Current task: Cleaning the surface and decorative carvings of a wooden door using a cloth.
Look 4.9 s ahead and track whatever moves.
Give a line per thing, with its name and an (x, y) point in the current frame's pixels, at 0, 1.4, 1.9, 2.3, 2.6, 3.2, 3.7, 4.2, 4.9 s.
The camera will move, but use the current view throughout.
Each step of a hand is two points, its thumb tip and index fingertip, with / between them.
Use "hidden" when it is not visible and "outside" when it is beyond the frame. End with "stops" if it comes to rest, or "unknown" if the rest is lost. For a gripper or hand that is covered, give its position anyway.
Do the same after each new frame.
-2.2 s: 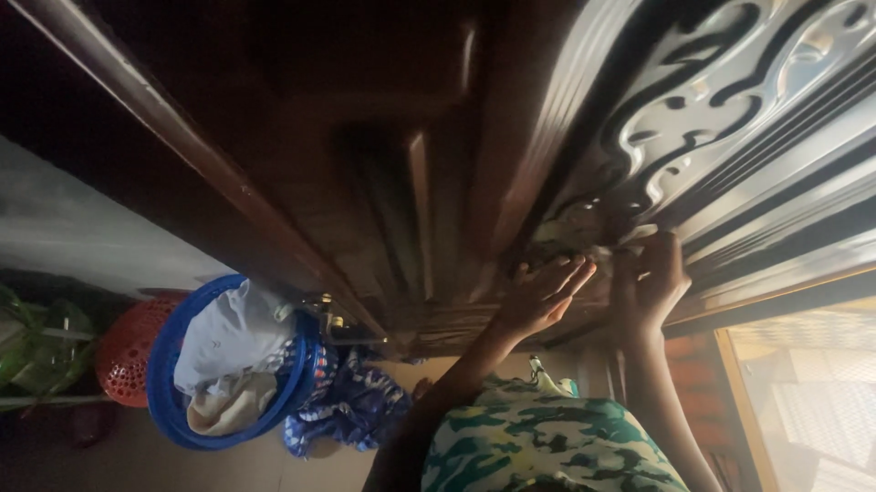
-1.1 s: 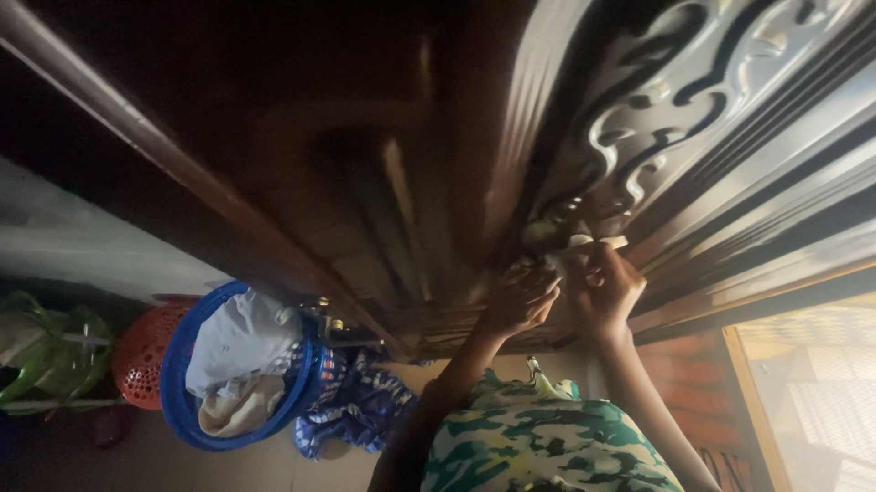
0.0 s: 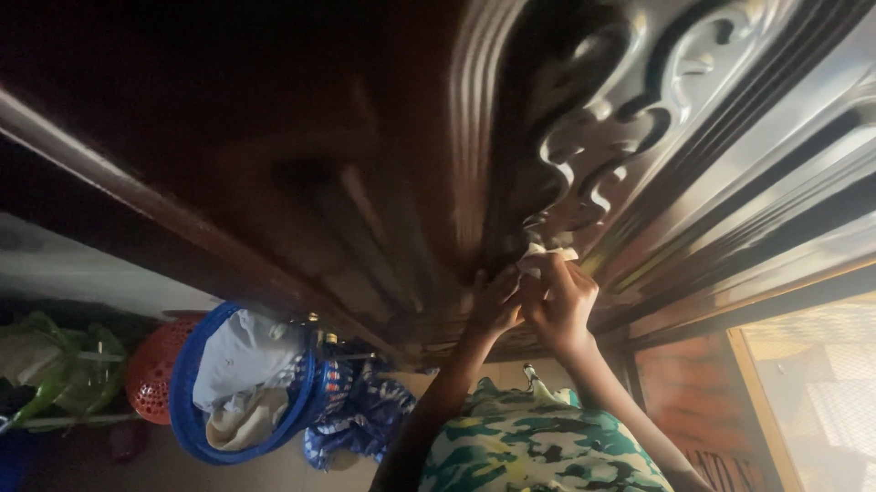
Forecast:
small cream cloth: (546, 256) (511, 252) (478, 258) (473, 261) (510, 255) (601, 235) (522, 257) (609, 240) (498, 262)
left hand: (534, 301)/(530, 281) (538, 304)/(535, 278) (531, 285)/(518, 265) (525, 296)/(522, 270) (529, 303)/(531, 276) (524, 286)/(543, 274) (528, 296)/(529, 280) (523, 285)/(544, 274) (531, 289)/(525, 266)
right hand: (537, 273)/(531, 262) (490, 277)/(497, 271) (463, 281)/(465, 266) (461, 285)/(467, 278) (497, 269)/(495, 264) (596, 246)/(592, 245) (516, 290)/(512, 267) (598, 248)/(635, 241) (502, 273)/(511, 251)

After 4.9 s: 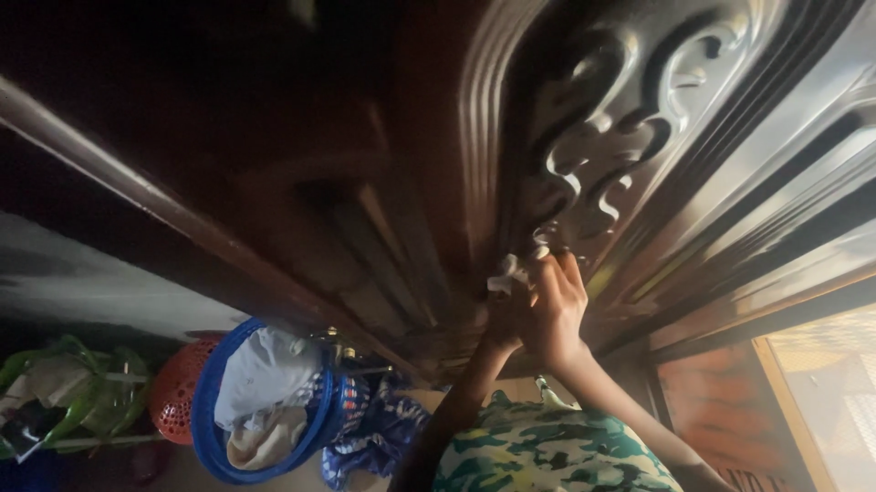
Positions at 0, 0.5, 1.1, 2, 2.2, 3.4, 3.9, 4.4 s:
small cream cloth: (517, 269) (589, 246) (624, 244) (619, 248) (620, 248) (564, 263) (592, 256) (574, 264)
left hand: (550, 298)/(542, 275) (546, 301)/(557, 289) (544, 297)/(563, 286) (545, 298)/(563, 285) (545, 301)/(558, 284) (512, 294)/(513, 273) (495, 281)/(503, 258) (500, 285)/(498, 267)
right hand: (521, 281)/(529, 258) (572, 252)/(590, 258) (602, 255)/(632, 243) (606, 249)/(621, 251) (609, 260)/(617, 252) (556, 276)/(562, 259) (575, 263)/(576, 258) (562, 275)/(564, 265)

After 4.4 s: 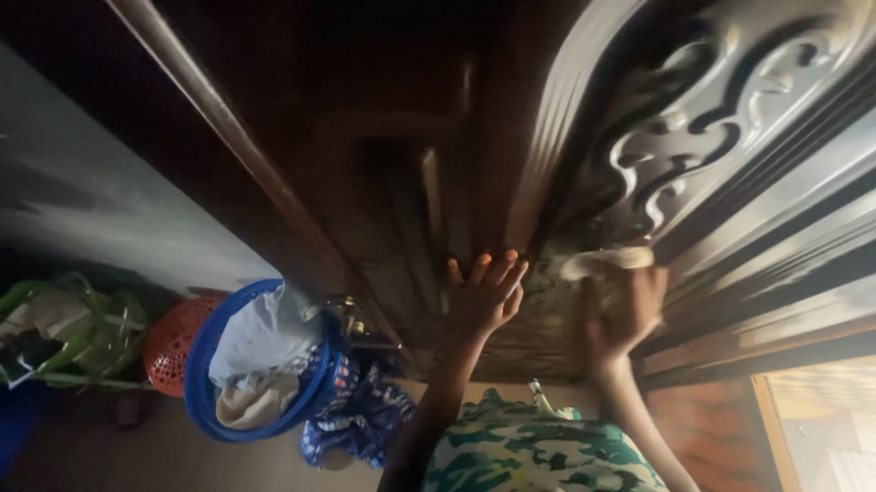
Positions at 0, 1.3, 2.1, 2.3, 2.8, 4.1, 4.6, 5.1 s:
small cream cloth: (606, 261) (547, 273) (590, 256) (596, 252) (564, 254) (644, 264) (618, 261) (612, 269)
left hand: (518, 279)/(522, 259) (513, 290)/(505, 277) (585, 304)/(593, 277) (613, 306)/(607, 258) (578, 279)/(552, 242) (629, 280)/(644, 242) (604, 273)/(621, 247) (569, 306)/(598, 275)
right hand: (592, 270)/(597, 260) (539, 303)/(535, 277) (623, 279)/(607, 266) (658, 277)/(643, 269) (683, 263)/(673, 263) (679, 274)/(669, 263) (632, 298)/(637, 272) (616, 276)/(632, 269)

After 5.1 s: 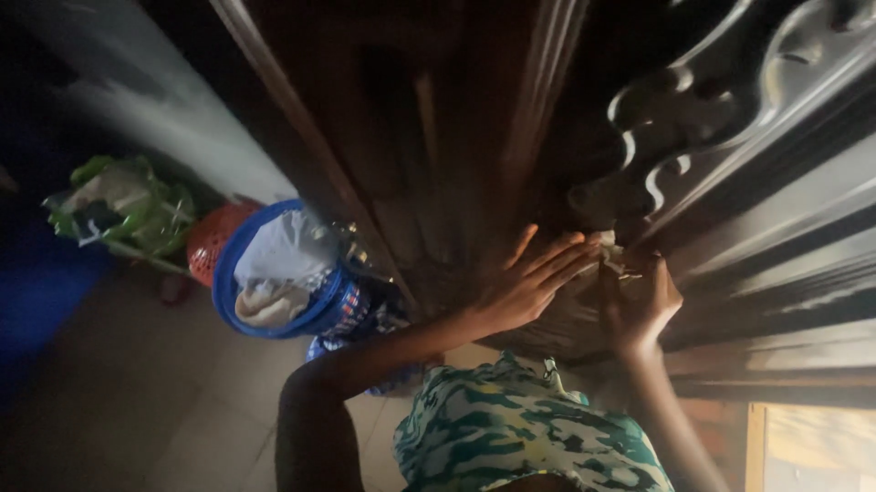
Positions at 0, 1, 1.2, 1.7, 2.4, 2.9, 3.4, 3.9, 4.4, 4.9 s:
small cream cloth: (609, 251) (560, 228) (581, 235) (584, 230) (611, 243) (593, 227) (560, 223) (572, 221) (584, 232) (587, 230)
left hand: (559, 281)/(592, 254) (497, 277)/(533, 247) (521, 282)/(556, 254) (561, 289)/(581, 239) (579, 289)/(594, 236) (553, 282)/(567, 232) (540, 301)/(542, 238) (536, 283)/(565, 247) (553, 288)/(574, 242) (553, 293)/(573, 248)
right hand: (610, 260)/(626, 254) (558, 241)/(570, 250) (582, 251)/(591, 260) (586, 249)/(608, 249) (627, 283)/(640, 259) (568, 282)/(607, 235) (527, 277)/(564, 224) (547, 269)/(599, 225) (568, 279)/(623, 245) (572, 280)/(617, 235)

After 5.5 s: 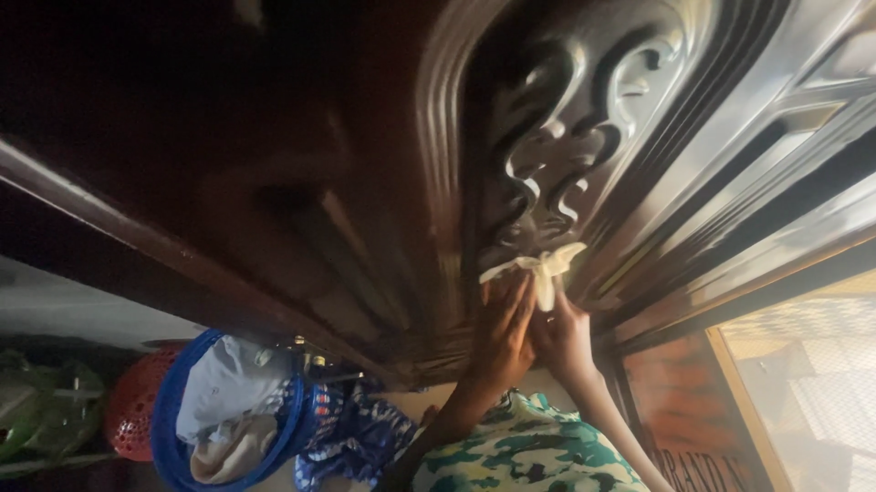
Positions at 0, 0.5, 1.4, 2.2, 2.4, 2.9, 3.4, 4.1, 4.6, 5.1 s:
small cream cloth: (539, 267) (505, 271) (551, 263) (472, 267) (459, 265) (456, 268) (421, 271) (387, 267) (418, 278) (488, 270)
left hand: (527, 325)/(532, 276) (502, 319)/(502, 285) (531, 319)/(538, 274) (476, 312)/(470, 276) (464, 315)/(454, 281) (444, 316)/(436, 278) (426, 311)/(419, 276) (404, 305)/(385, 270) (447, 310)/(435, 279) (490, 313)/(482, 279)
right hand: (539, 315)/(561, 270) (511, 310)/(520, 260) (528, 312)/(542, 279) (483, 309)/(491, 253) (478, 311)/(475, 262) (457, 316)/(463, 264) (438, 316)/(437, 258) (416, 319)/(404, 256) (442, 316)/(431, 270) (500, 309)/(495, 280)

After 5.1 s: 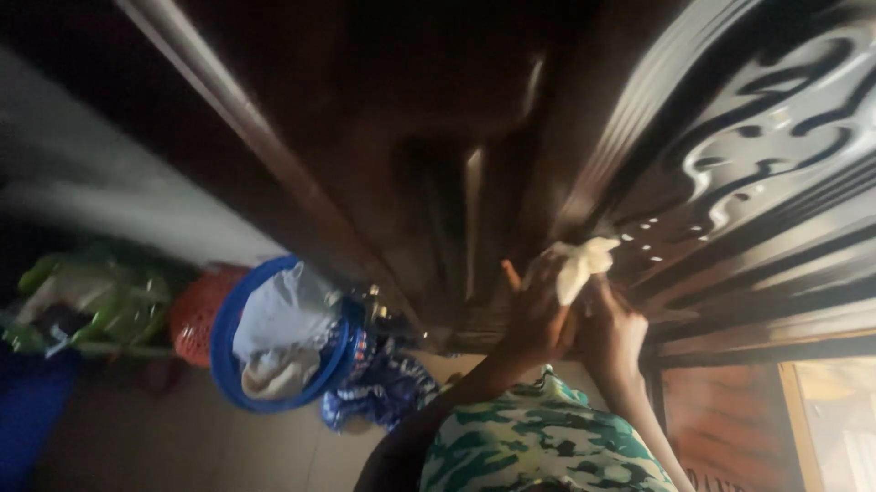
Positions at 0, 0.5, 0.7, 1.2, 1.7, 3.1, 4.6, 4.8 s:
small cream cloth: (582, 261) (659, 259) (686, 259) (650, 255) (613, 255) (521, 245) (429, 252) (496, 259)
left hand: (575, 306)/(574, 269) (633, 307)/(642, 270) (665, 312)/(670, 271) (627, 293)/(615, 254) (603, 297)/(580, 266) (476, 315)/(478, 270) (402, 321)/(413, 288) (421, 314)/(439, 284)
right hand: (584, 303)/(587, 272) (638, 290)/(655, 265) (667, 289)/(712, 258) (650, 304)/(644, 277) (634, 331)/(670, 268) (500, 317)/(509, 261) (411, 315)/(424, 268) (462, 304)/(489, 278)

